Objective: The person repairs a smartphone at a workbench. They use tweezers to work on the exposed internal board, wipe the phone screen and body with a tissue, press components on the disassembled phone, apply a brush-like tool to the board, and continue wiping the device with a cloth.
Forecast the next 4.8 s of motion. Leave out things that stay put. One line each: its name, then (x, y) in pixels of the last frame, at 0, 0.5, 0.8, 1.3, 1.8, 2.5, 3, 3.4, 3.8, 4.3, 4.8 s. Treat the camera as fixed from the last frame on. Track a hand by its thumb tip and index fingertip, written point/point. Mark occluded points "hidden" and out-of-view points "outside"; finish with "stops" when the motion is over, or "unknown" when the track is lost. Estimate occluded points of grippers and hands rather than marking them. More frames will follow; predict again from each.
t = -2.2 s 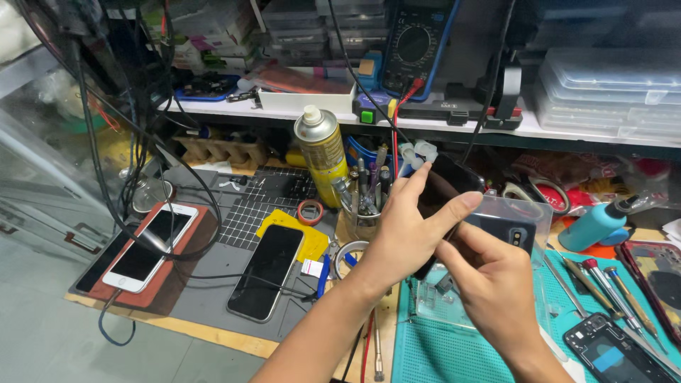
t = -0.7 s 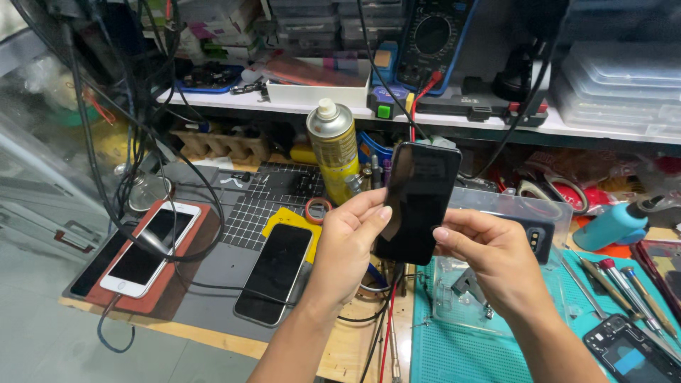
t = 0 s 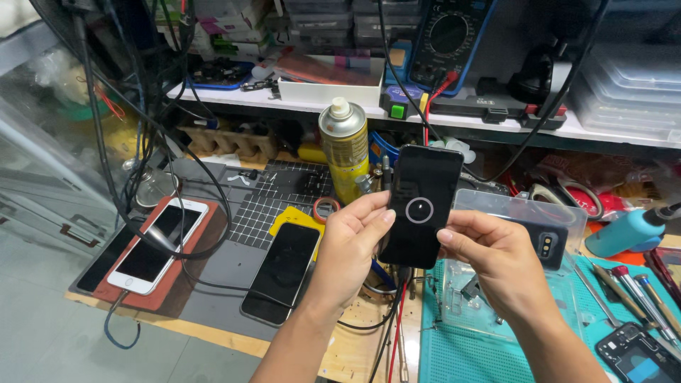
black smartphone with open back: (419, 207) (406, 196) (415, 199) (434, 194) (468, 211) (432, 219) (420, 222) (412, 208) (411, 204) (391, 183) (393, 187)
left hand: (391, 214)/(403, 193) (419, 206)/(398, 176) (405, 178)/(402, 184) (436, 172)/(428, 170) (458, 187)/(454, 187) (396, 185)/(457, 214) (389, 189)/(443, 226) (382, 176)/(431, 212) (379, 172)/(431, 203) (354, 158)/(413, 173) (351, 159)/(409, 176)
right hand: (445, 233)/(434, 216) (432, 223)/(423, 208) (438, 222)/(431, 209) (456, 218)/(448, 196) (491, 186)/(493, 164) (426, 202)/(465, 172) (424, 183)/(452, 178) (426, 162)/(440, 168) (441, 155)/(439, 159) (394, 217)/(410, 149) (411, 197)/(410, 191)

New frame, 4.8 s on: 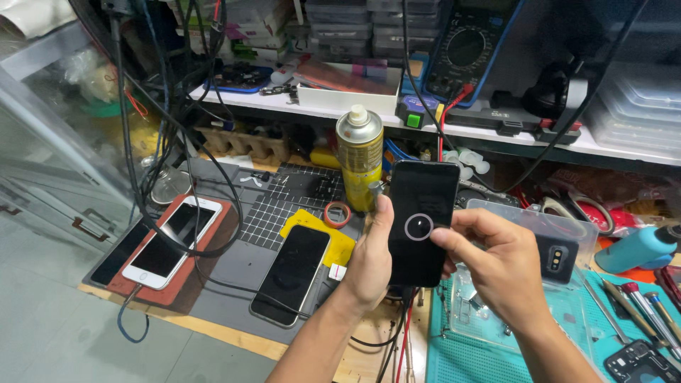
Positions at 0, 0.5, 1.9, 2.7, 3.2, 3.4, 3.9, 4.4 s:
black smartphone with open back: (420, 223) (425, 228) (521, 234) (509, 190) (512, 193) (531, 218) (484, 257) (471, 300)
white tissue: hidden hidden hidden (631, 334) (631, 334) (631, 334) (561, 354) outside
left hand: (378, 193)/(439, 213) (375, 201)/(453, 222) (542, 251)/(539, 250) (523, 199)/(526, 201) (532, 207)/(536, 201) (543, 236)/(548, 231) (491, 242)/(509, 263) (463, 267)/(504, 301)
right hand: (439, 235)/(437, 227) (414, 284)/(435, 218) (560, 214)/(553, 223) (555, 212)/(552, 205) (559, 222)/(561, 212) (566, 250)/(577, 239) (560, 360)/(611, 371) outside

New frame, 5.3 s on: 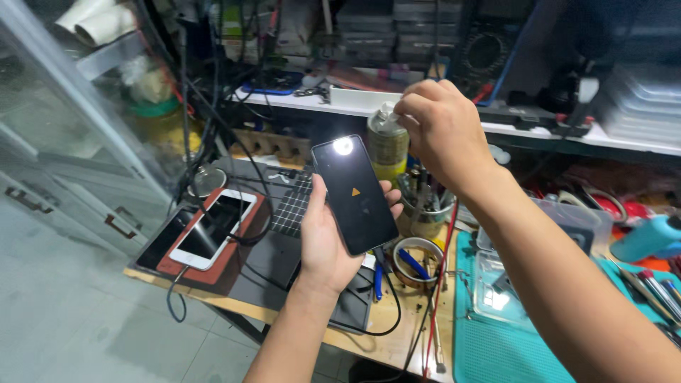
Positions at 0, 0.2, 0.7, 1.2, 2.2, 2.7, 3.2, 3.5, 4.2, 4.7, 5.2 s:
black smartphone with open back: (355, 194) (346, 166) (357, 147) (389, 180) (401, 175) (407, 179) (429, 200) (402, 207) (379, 218) (352, 220) (265, 222)
black charging cable: (372, 333) (372, 333) (372, 333) (372, 333) (372, 333) (372, 333) (372, 333) (372, 333) (429, 291) (411, 294) (388, 296)
white tissue: (388, 112) (380, 105) (387, 109) (357, 136) (386, 198) (393, 220) (411, 218) (412, 240) (411, 253) (411, 261) (411, 261)
left hand: (311, 176)/(368, 170) (303, 148)/(355, 142) (318, 128)/(369, 120) (350, 158)/(400, 150) (370, 154)/(418, 152) (374, 170)/(425, 175) (398, 184)/(443, 177) (372, 192)/(413, 182) (362, 207)/(383, 191) (338, 207)/(361, 195) (253, 210)/(271, 199)
right hand: (400, 120)/(401, 112) (389, 98)/(386, 95) (401, 89)/(394, 86) (387, 138)/(386, 130) (432, 198)/(418, 188) (425, 219)/(422, 210) (452, 228)/(443, 222) (453, 254)/(445, 248) (421, 249)/(429, 241) (424, 239)/(429, 232) (375, 207)/(371, 198)

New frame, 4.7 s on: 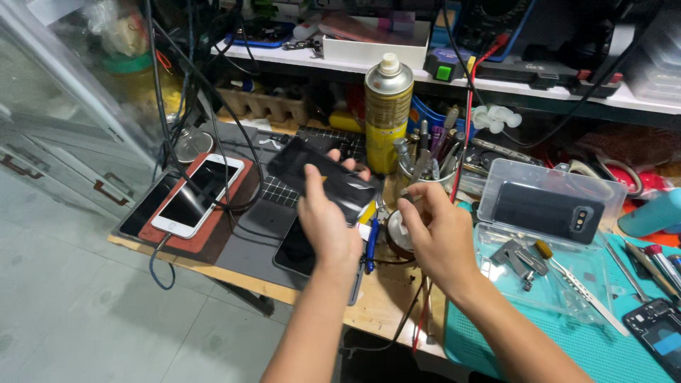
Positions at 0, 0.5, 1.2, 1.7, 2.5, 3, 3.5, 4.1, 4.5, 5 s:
black smartphone with open back: (323, 181) (225, 181) (180, 121) (186, 121) (211, 120) (193, 128) (182, 122) (377, 228) (655, 239) outside
black charging cable: (385, 263) (326, 276) stops
black inner cover with charging coil sheet: (330, 141) (330, 141) (290, 132) (289, 130) (262, 105) (268, 112) (262, 93) (470, 194) (628, 215) outside
left hand: (306, 165)/(334, 153) (209, 167)/(233, 156) (174, 107)/(192, 106) (182, 106)/(204, 108) (204, 104)/(223, 108) (185, 112)/(205, 115) (172, 105)/(196, 100) (382, 227)/(412, 199) (671, 233)/outside outside
right hand: (402, 203)/(409, 196) (349, 166)/(344, 156) (267, 124)/(277, 116) (263, 126)/(274, 107) (242, 100)/(242, 84) (249, 110)/(254, 104) (227, 94)/(231, 75) (492, 223)/(508, 183) outside outside

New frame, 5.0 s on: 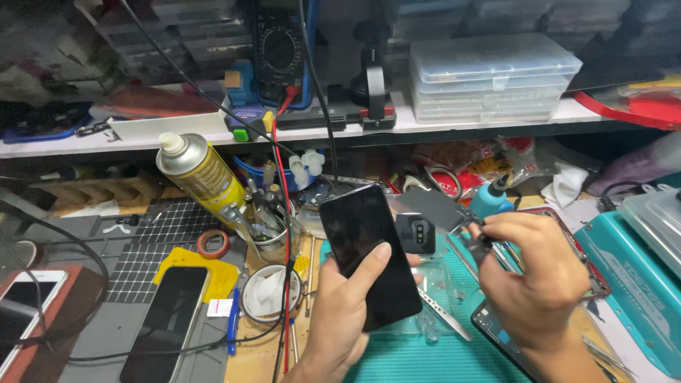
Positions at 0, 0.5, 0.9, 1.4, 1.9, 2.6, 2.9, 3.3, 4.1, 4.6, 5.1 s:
black smartphone with open back: (369, 256) (339, 255) (358, 234) (368, 234) (382, 238) (378, 235) (375, 232) (373, 232) (382, 235) (377, 236) (383, 243)
black inner cover with charging coil sheet: (442, 211) (421, 196) (420, 190) (420, 246) (388, 254) (383, 245) (380, 240) (380, 245) (388, 252) (391, 240) (385, 237)
left hand: (383, 249)/(396, 239) (312, 211)/(369, 212) (322, 193)/(377, 194) (331, 199)/(384, 205) (336, 208)/(399, 216) (333, 205)/(399, 212) (327, 202)/(395, 209) (324, 203)/(395, 211) (340, 201)/(402, 211) (341, 199)/(403, 207) (361, 209)/(404, 218)
right hand: (479, 233)/(493, 224) (454, 223)/(463, 221) (464, 201)/(474, 201) (454, 211)/(451, 191) (416, 220)/(409, 212) (409, 212)/(405, 202) (405, 208)/(401, 197) (404, 213)/(401, 203) (414, 218)/(412, 205) (423, 205)/(419, 194) (411, 205)/(409, 198)

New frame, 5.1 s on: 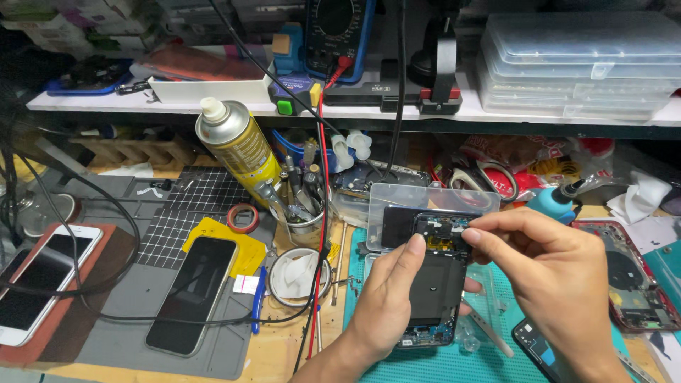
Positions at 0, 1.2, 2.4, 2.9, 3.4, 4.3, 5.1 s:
black smartphone with open back: (435, 280) (432, 282) (433, 291) (429, 287) (426, 283) (419, 283) (419, 283)
black inner cover with charging coil sheet: (437, 271) (436, 271) (436, 279) (431, 276) (429, 271) (421, 271) (422, 275)
left hand: (413, 235)/(463, 249) (434, 255)/(457, 252) (436, 263)/(460, 255) (430, 265)/(452, 250) (431, 268)/(451, 246) (427, 262)/(446, 252) (431, 270)/(445, 250)
right hand: (476, 235)/(474, 226) (472, 234)/(473, 223) (473, 238)/(473, 224) (468, 244)/(466, 231) (469, 244)/(468, 230) (457, 236)/(456, 224) (463, 244)/(469, 234)

